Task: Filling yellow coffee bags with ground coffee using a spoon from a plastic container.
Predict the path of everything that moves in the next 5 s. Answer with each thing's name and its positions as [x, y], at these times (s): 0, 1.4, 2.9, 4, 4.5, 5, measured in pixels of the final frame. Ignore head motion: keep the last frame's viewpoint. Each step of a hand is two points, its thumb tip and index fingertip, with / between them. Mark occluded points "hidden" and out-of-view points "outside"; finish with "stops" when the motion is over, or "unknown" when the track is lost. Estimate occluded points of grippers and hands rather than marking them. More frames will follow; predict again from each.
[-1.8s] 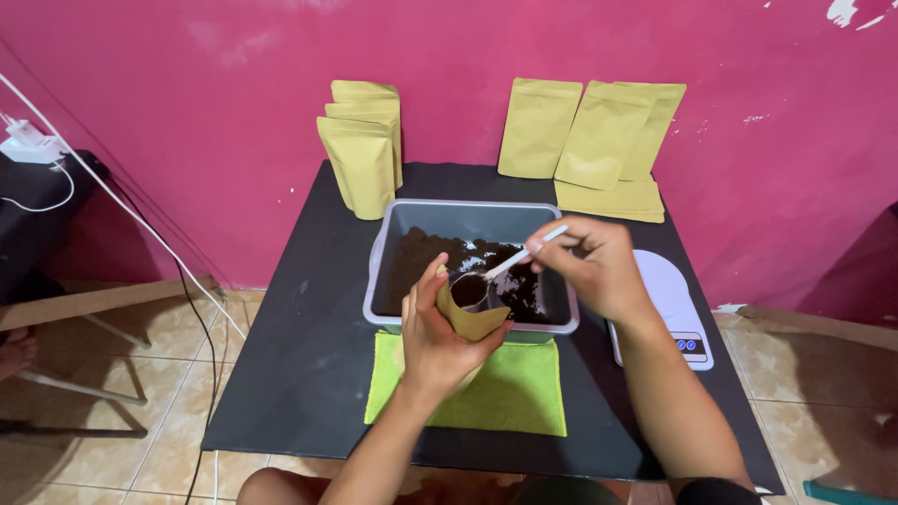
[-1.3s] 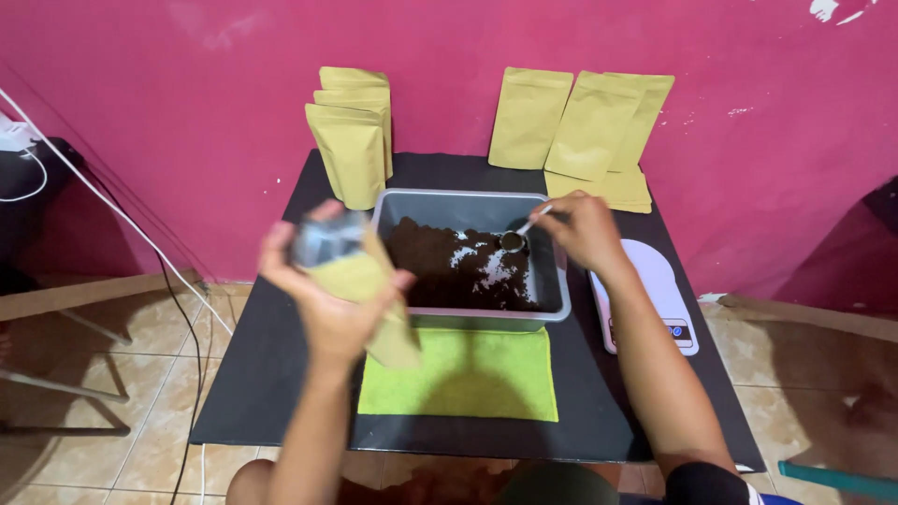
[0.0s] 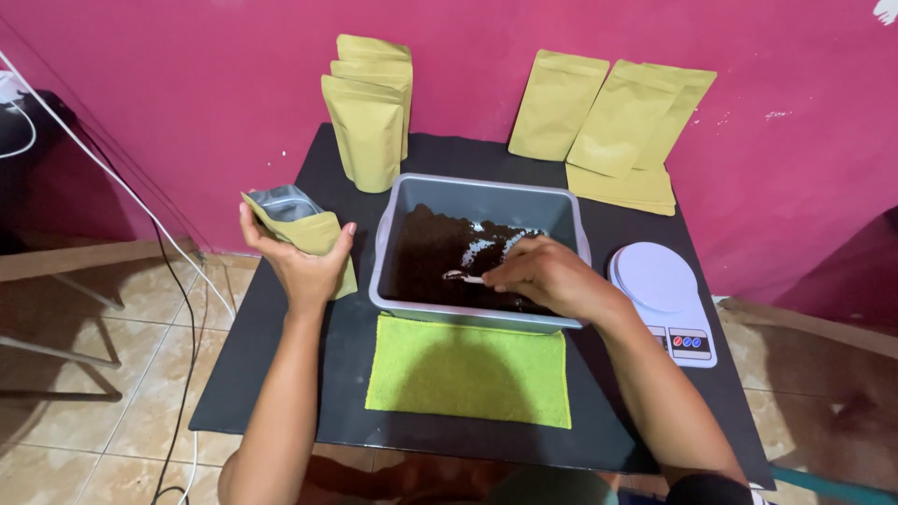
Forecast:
open yellow coffee pouch: [309, 238] [326, 246] stops
white-handled spoon: [477, 279] [493, 285] [497, 258] [491, 279] [515, 255] [530, 258]
left hand: [356, 226]/[247, 208] [383, 228]/[276, 219] [380, 226]/[285, 218] stops
right hand: [504, 282]/[492, 282] [505, 267]/[492, 278] [516, 261]/[501, 255] [499, 274]/[494, 272] [528, 257]/[521, 255] [547, 258]/[542, 257]

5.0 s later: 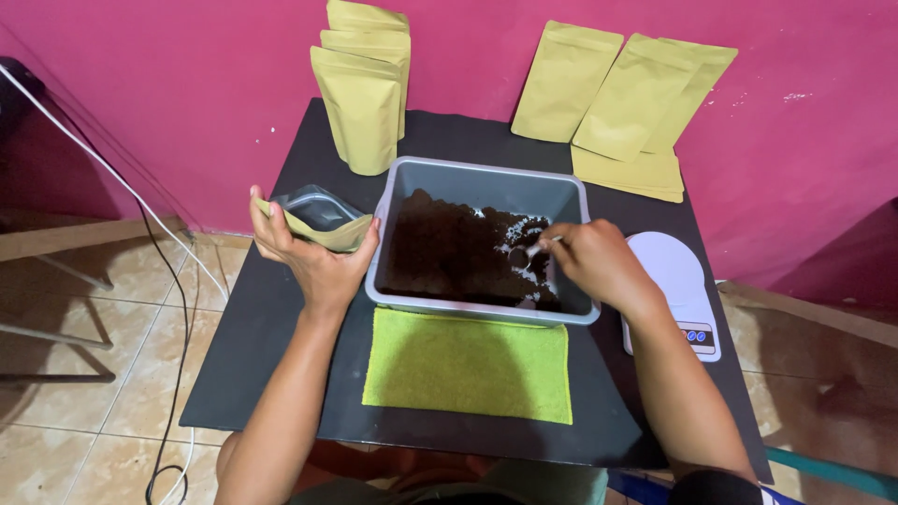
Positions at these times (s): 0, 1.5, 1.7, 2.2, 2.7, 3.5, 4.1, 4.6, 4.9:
white-handled spoon: [536, 248] [543, 227] [523, 223] [551, 233] [524, 241] [512, 245] [510, 247] [501, 260] [510, 259]
right hand: [554, 249]/[548, 247] [551, 230]/[550, 224] [539, 225]/[533, 219] [561, 229]/[560, 223] [545, 235]/[538, 231] [529, 243]/[520, 239] [529, 250]/[521, 246] [516, 255]/[505, 252] [532, 254]/[522, 250]

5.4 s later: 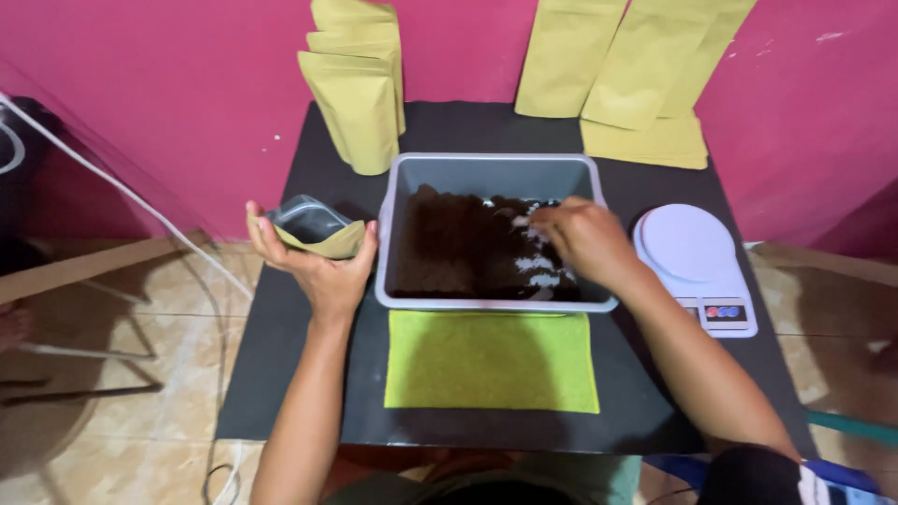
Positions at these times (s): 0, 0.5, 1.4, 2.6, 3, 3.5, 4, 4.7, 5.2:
open yellow coffee pouch: [319, 237] [318, 252] [320, 247] [294, 251] [460, 337] [501, 310] [490, 312] [500, 312] [501, 312]
white-handled spoon: [525, 222] [532, 260] [541, 224] [519, 240] [549, 212] [568, 202] [568, 194] [572, 194] [581, 186]
left hand: [375, 220]/[259, 216] [381, 230]/[268, 233] [369, 226]/[254, 231] [348, 226]/[218, 225] [501, 344]/[443, 249] [545, 335]/[493, 263] [537, 297]/[499, 279] [545, 304]/[512, 279] [558, 298]/[501, 284]
right hand: [542, 230]/[536, 228] [545, 257]/[541, 256] [550, 223]/[546, 220] [540, 229]/[528, 232] [570, 202]/[564, 199] [587, 189]/[580, 184] [594, 181]/[586, 179] [598, 179]/[590, 175] [611, 172]/[604, 169]

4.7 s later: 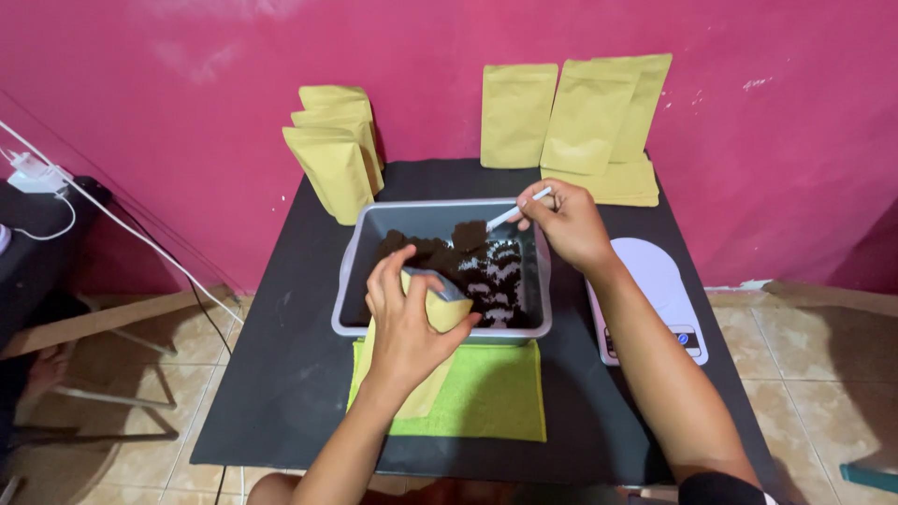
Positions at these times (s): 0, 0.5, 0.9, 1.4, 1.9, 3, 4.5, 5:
open yellow coffee pouch: [432, 323] [428, 322] [428, 321] [430, 320] [428, 322] [406, 344] [394, 341] [404, 350]
white-handled spoon: [504, 217] [506, 210] [497, 223] [460, 267] [454, 293] [504, 240] [493, 295] [493, 295]
left hand: [475, 315]/[441, 292] [483, 309]/[425, 296] [478, 302]/[424, 297] [480, 305]/[427, 298] [479, 325]/[412, 293] [456, 354]/[369, 332] [446, 358]/[369, 342] [451, 377]/[359, 348]
right hand: [524, 204]/[518, 200] [530, 196]/[524, 194] [517, 202]/[514, 201] [471, 261]/[463, 260] [458, 310]/[446, 308] [517, 229]/[516, 225] [399, 361]/[405, 358] [512, 285]/[527, 278]

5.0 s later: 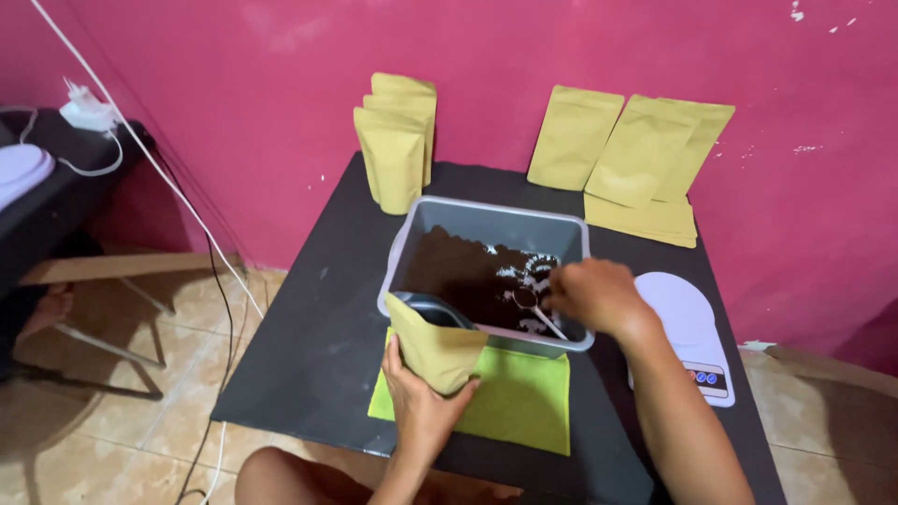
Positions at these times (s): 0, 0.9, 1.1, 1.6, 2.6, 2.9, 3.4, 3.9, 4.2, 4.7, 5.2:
open yellow coffee pouch: [435, 348] [392, 343] [393, 347] [393, 348] [399, 347] [398, 346] [405, 341] [394, 344] [399, 341] [393, 345] [406, 348]
white-handled spoon: [540, 314] [531, 249] [512, 268] [543, 255] [544, 262] [533, 270] [529, 265] [545, 231] [536, 255] [525, 248] [532, 251]
left hand: [476, 382]/[392, 339] [430, 381]/[353, 338] [431, 381]/[354, 339] [431, 383]/[353, 342] [433, 386]/[360, 341] [433, 382]/[359, 339] [441, 380]/[361, 330] [440, 375]/[355, 337] [444, 373]/[361, 334] [441, 373]/[358, 331] [447, 376]/[366, 334]
right hand: [552, 301]/[567, 296] [549, 249]/[551, 249] [530, 274]/[521, 269] [559, 255]/[562, 255] [558, 268]/[555, 261] [552, 270]/[543, 266] [541, 269]/[540, 265] [571, 239]/[560, 230] [557, 257]/[539, 252] [541, 252]/[545, 257] [543, 254]/[553, 255]

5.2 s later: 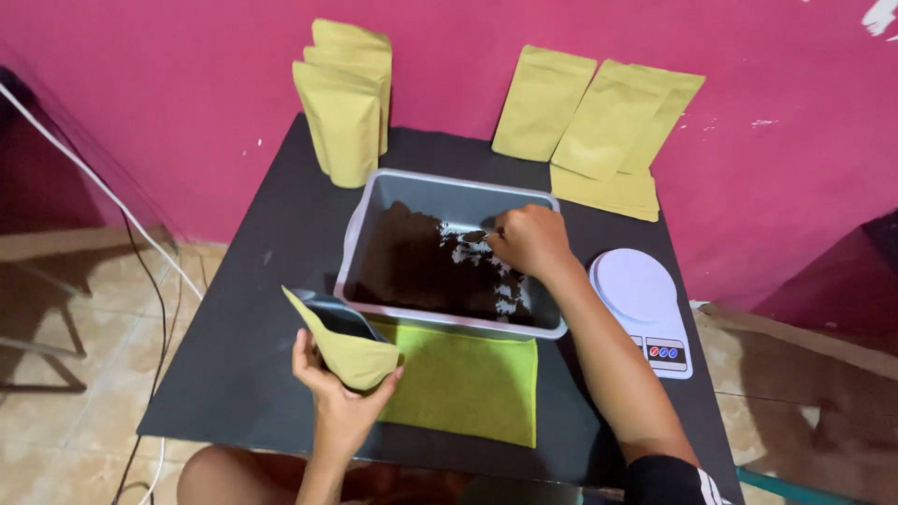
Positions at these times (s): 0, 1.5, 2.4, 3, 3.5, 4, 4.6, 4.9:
open yellow coffee pouch: [348, 348] [336, 349] [338, 342] [334, 354] [330, 356] [340, 350] [337, 349] [340, 356]
white-handled spoon: [487, 236] [478, 218] [478, 234] [480, 242] [455, 236] [474, 229] [472, 243] [479, 227]
left hand: [395, 375]/[301, 336] [390, 378]/[296, 332] [384, 378]/[290, 334] [388, 389]/[300, 336] [376, 387]/[284, 344] [384, 382]/[292, 338] stops
right hand: [499, 239]/[509, 239] [491, 232]/[490, 222] [486, 243]/[486, 227] [492, 254]/[490, 245] [471, 248]/[467, 233] [489, 245]/[486, 233] [483, 249]/[481, 237] [493, 246]/[489, 231]

